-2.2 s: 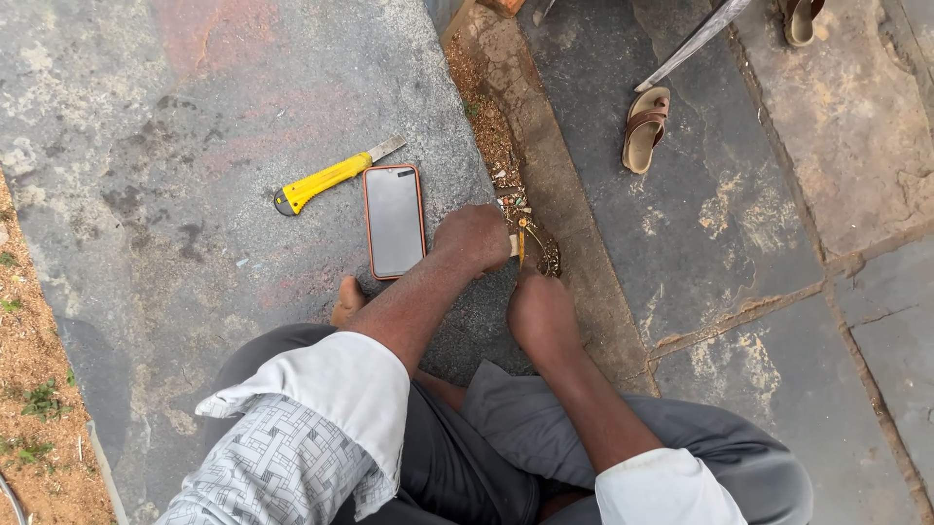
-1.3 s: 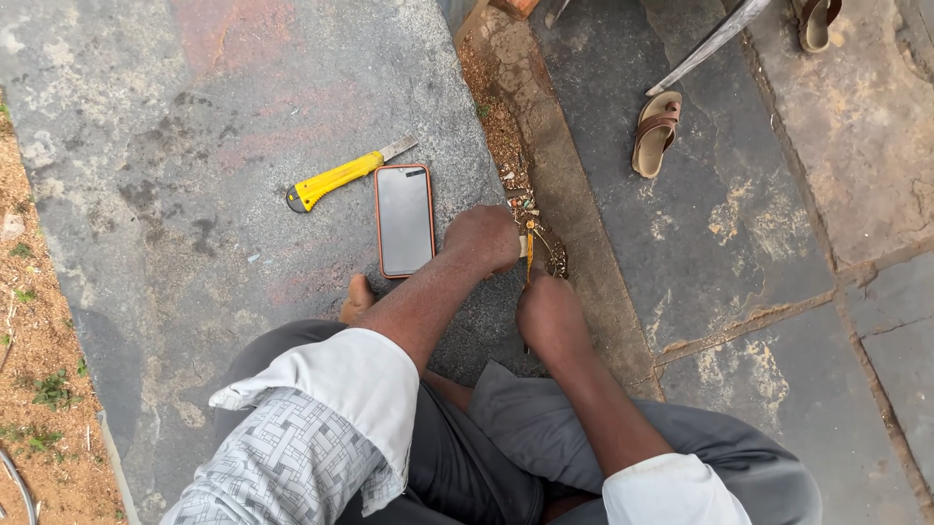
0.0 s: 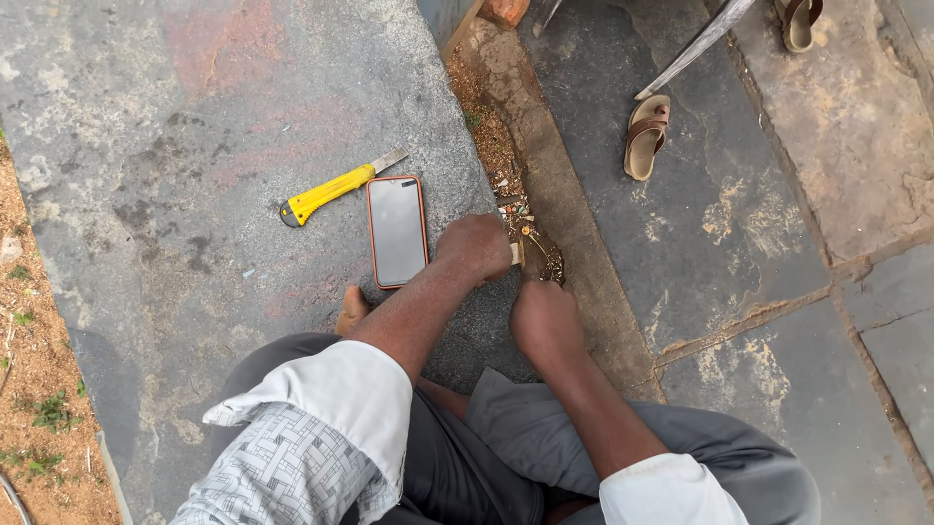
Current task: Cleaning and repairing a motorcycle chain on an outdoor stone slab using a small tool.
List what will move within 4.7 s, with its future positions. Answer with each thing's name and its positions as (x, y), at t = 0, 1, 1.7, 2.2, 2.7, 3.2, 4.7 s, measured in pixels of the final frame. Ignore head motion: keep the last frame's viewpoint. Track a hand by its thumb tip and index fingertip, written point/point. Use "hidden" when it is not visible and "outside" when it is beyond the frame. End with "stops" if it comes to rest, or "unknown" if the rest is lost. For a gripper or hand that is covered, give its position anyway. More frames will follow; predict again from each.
small yellow hand saw: (522, 262) (520, 273) (519, 281) (520, 262) (515, 281) (520, 264) (519, 262)
right hand: (533, 297)/(532, 279) (528, 302)/(527, 274) (529, 299)/(531, 269) (529, 294)/(529, 278) (517, 308)/(521, 292) (524, 295)/(527, 282) (521, 291)/(523, 288)

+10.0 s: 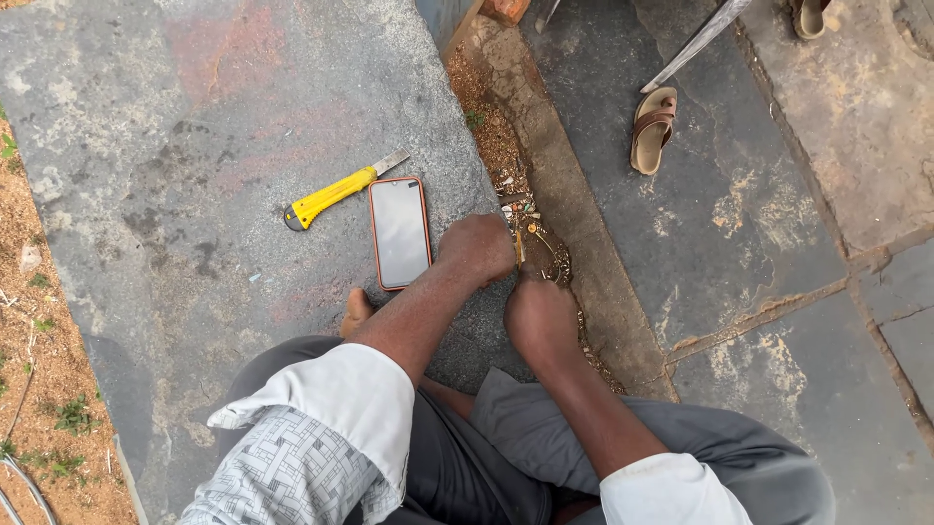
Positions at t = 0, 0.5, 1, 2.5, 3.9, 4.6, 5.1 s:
left hand: (492, 263)/(489, 243) (493, 267)/(488, 255) (491, 265)/(487, 248) (491, 267)/(488, 261) (489, 265)/(486, 254) (493, 264)/(489, 265) (493, 264)/(491, 253)

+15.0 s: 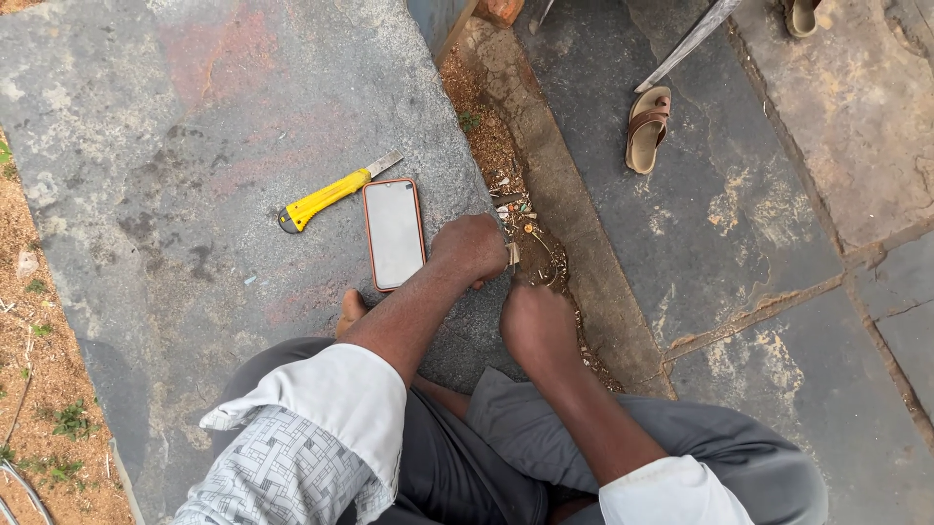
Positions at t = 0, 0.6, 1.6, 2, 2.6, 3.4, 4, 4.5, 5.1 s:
right hand: (519, 296)/(521, 285) (515, 294)/(519, 292) (515, 295)/(519, 296) (514, 297)/(517, 302) (511, 305)/(513, 308) (527, 302)/(524, 319) (529, 313)/(536, 326) (521, 300)/(528, 314) (534, 312)/(540, 320)

